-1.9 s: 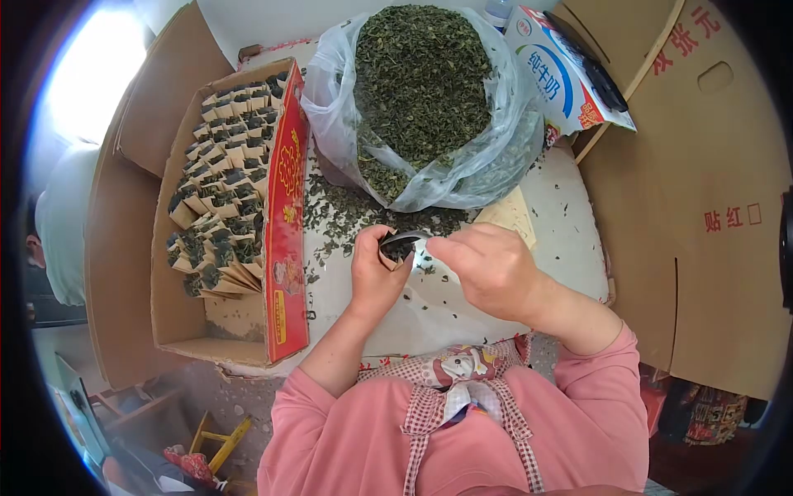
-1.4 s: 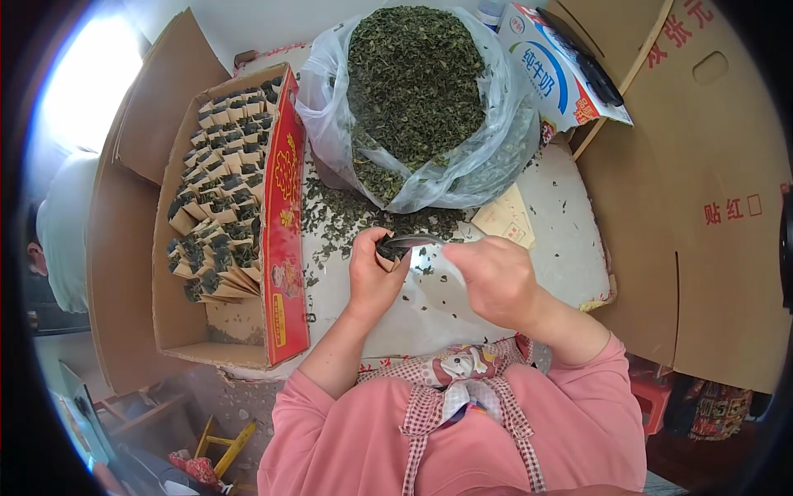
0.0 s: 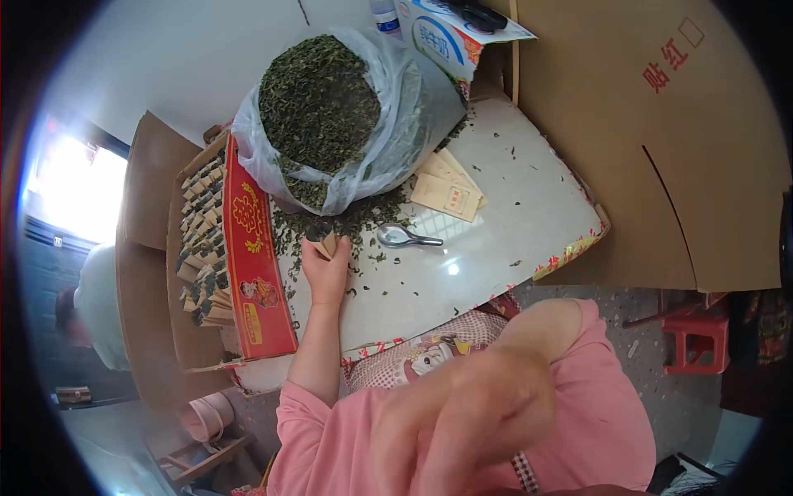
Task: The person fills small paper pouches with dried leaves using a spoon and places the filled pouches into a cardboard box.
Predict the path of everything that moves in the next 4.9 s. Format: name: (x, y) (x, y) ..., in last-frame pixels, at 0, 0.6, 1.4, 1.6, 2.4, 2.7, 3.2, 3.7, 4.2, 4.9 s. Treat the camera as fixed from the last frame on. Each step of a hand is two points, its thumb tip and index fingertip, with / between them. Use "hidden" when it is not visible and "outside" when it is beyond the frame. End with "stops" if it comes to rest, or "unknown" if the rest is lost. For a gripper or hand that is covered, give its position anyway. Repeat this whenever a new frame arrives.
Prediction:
right hand: (469, 474)/outside outside outside unknown

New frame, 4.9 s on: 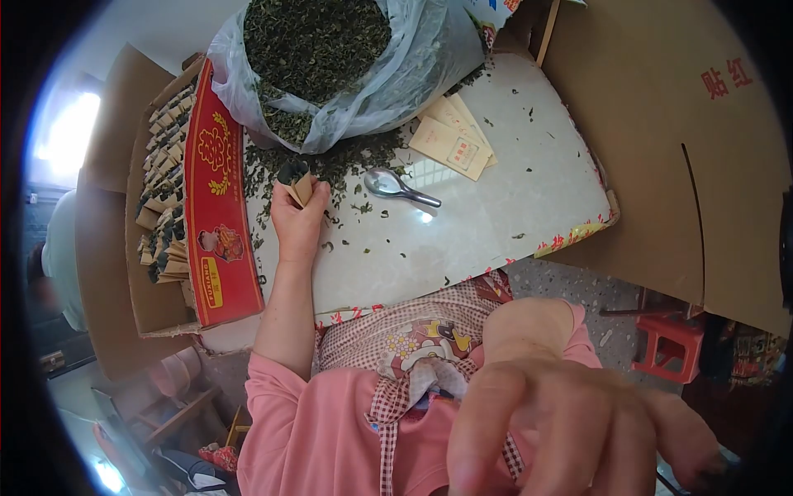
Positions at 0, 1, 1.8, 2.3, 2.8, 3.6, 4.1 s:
metal spoon: (398, 187) (398, 187) (398, 187) (398, 187) (396, 187) (388, 168) (350, 86)
small kraft paper pouch: (297, 185) (300, 186) (304, 187) (307, 184) (310, 180) (316, 183) (321, 184)

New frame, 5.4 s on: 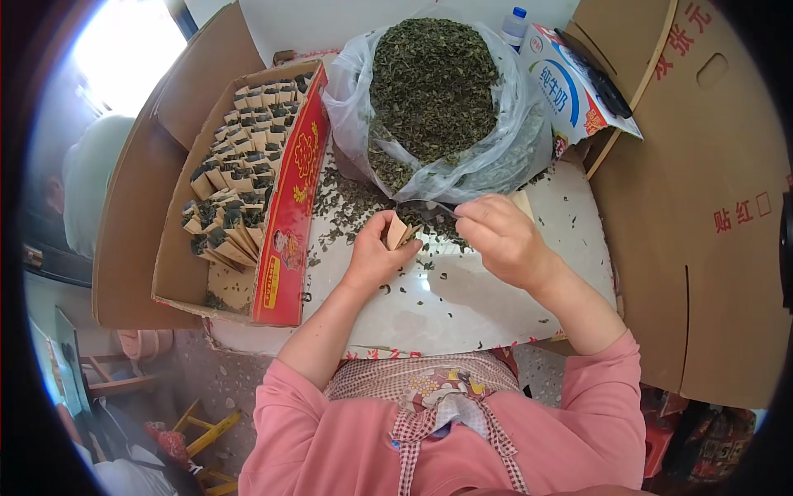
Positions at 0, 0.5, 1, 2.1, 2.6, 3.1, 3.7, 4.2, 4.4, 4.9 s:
metal spoon: (434, 212) (417, 219) (386, 255) (459, 259) (455, 264) (447, 272) (441, 272) (432, 279) (436, 273) (482, 266)
small kraft paper pouch: (400, 233) (395, 238) (395, 257) (170, 242) (181, 236) (185, 233) (196, 222) (188, 224) (195, 236) (195, 236)
small kraft paper pouch: (519, 203) (519, 203) (519, 203) (519, 203) (519, 203) (519, 203) (519, 203) (519, 203) (519, 203) (502, 223)
left hand: (418, 245)/(403, 220) (418, 247)/(398, 217) (406, 269)/(395, 231) (182, 236)/(168, 231) (193, 226)/(182, 232) (196, 224)/(181, 222) (205, 222)/(189, 207) (194, 219)/(180, 213) (189, 212)/(174, 199) (412, 348)/(417, 318)
right hand: (475, 231)/(467, 223) (464, 260)/(457, 242) (460, 281)/(451, 271) (499, 265)/(498, 261) (495, 270)/(495, 265) (490, 274)/(489, 270) (485, 275)/(484, 271) (481, 277)/(480, 274) (478, 286)/(477, 279) (503, 249)/(516, 220)

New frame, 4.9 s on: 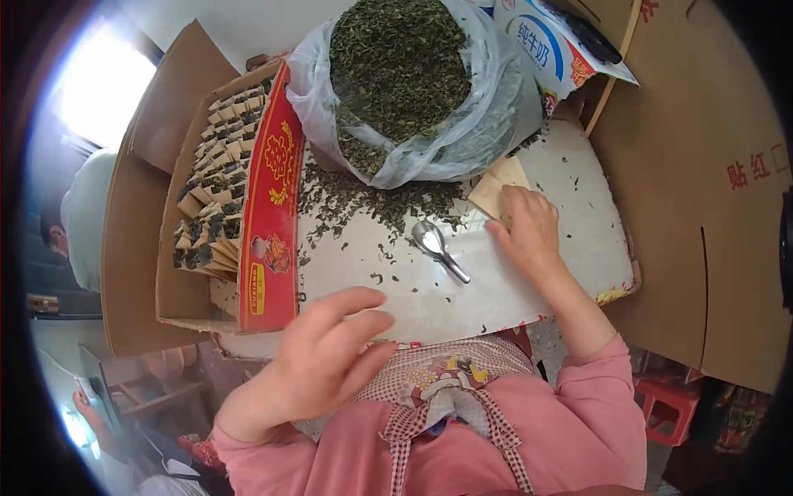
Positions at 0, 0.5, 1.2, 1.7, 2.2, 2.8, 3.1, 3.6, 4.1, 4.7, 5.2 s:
metal spoon: (439, 249) (439, 249) (422, 240) (407, 233) (405, 234) (400, 231) (379, 234) (356, 227) (338, 215) (332, 219) (351, 219)
small kraft paper pouch: (492, 195) (469, 213) (368, 234) (374, 233) (380, 236) (382, 237) (383, 237) (372, 237) (363, 229) (364, 237) (373, 238)
left hand: (386, 347)/(383, 316) (450, 267)/(430, 226) (393, 239)/(377, 211) stops
right hand: (497, 222)/(507, 189) (473, 246)/(492, 201) (455, 277)/(449, 254) (475, 234)/(462, 237) (466, 234)/(453, 234) (450, 248)/(442, 233) (433, 253)/(421, 236) (429, 251)/(408, 235) (415, 249)/(388, 232) (410, 249)/(383, 232) (414, 222)/(396, 219)

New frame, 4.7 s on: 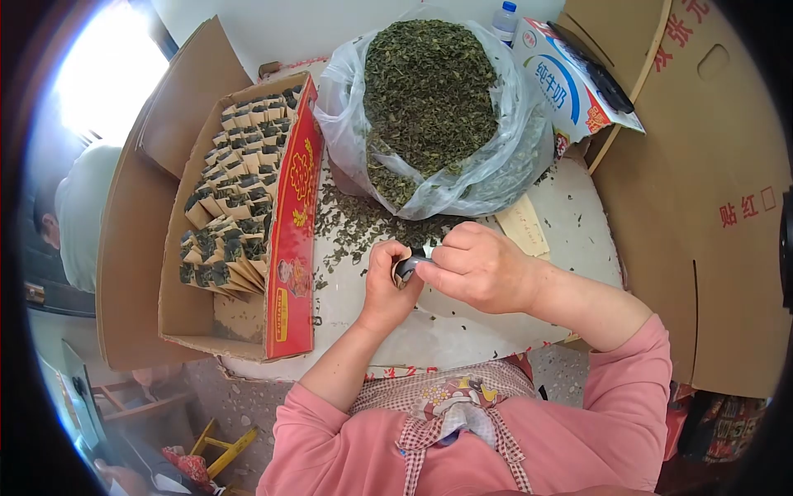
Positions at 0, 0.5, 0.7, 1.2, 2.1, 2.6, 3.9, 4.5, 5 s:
metal spoon: (413, 264) (420, 261) (425, 259) (433, 256) (425, 159) (419, 146) (422, 232) (453, 157) (423, 161)
left hand: (419, 271)/(404, 254) (416, 275)/(404, 255) (422, 280)/(404, 254) (426, 281)/(406, 254) (423, 273)/(401, 252) (421, 278)/(397, 252) (412, 264)/(385, 243) stops
right hand: (448, 284)/(427, 268) (452, 259)/(435, 255) (448, 253)/(436, 251) (451, 238)/(443, 239) (444, 142)/(430, 143) (441, 136)/(433, 132) (448, 231)/(440, 223) (476, 159)/(469, 153) (439, 146)/(427, 148)

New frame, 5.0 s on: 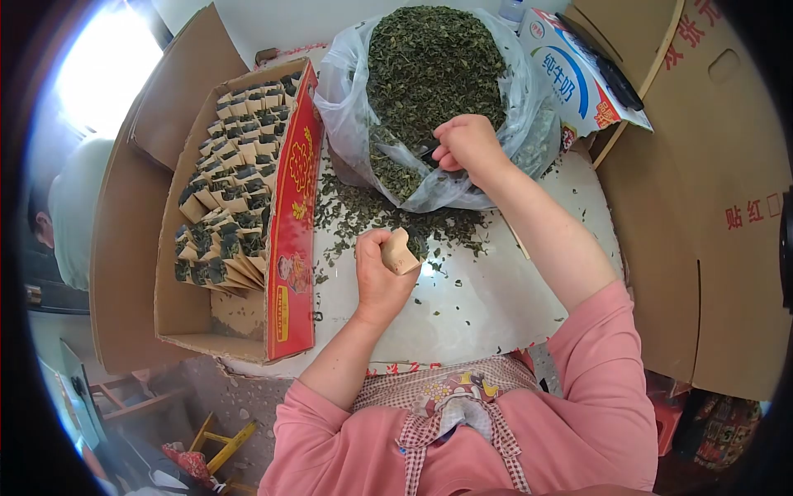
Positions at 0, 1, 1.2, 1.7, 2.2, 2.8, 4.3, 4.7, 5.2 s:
metal spoon: (429, 151) (442, 214) (444, 226) (417, 240) (406, 245) (469, 154) (438, 167) (423, 229) (407, 257)
right hand: (446, 136)/(432, 138) (477, 201)/(468, 198) (476, 215)/(465, 212) (447, 242)/(438, 237) (452, 259)/(430, 249) (499, 157)/(490, 148) (478, 162)/(467, 156) (467, 224)/(450, 214) (452, 277)/(428, 268)

